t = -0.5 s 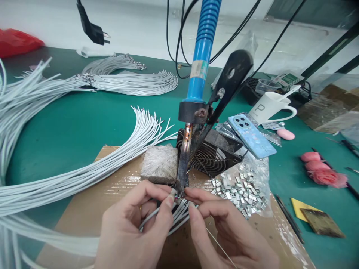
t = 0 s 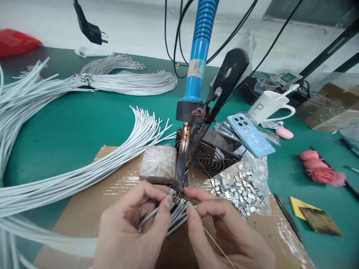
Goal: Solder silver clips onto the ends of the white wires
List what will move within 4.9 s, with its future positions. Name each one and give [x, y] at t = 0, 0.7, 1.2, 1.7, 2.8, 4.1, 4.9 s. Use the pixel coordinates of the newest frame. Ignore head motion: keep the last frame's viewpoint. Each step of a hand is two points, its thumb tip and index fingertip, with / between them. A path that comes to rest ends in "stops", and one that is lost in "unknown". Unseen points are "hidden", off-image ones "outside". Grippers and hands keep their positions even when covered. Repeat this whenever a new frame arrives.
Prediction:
small silver clip: [187, 203] [187, 202] [186, 202] [186, 202] [183, 200] stops

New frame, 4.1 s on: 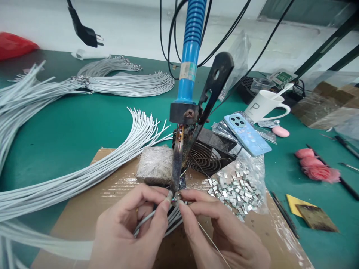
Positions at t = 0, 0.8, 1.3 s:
left hand: [167, 201]/[165, 213] [167, 199]/[166, 209] [178, 194]/[164, 200]

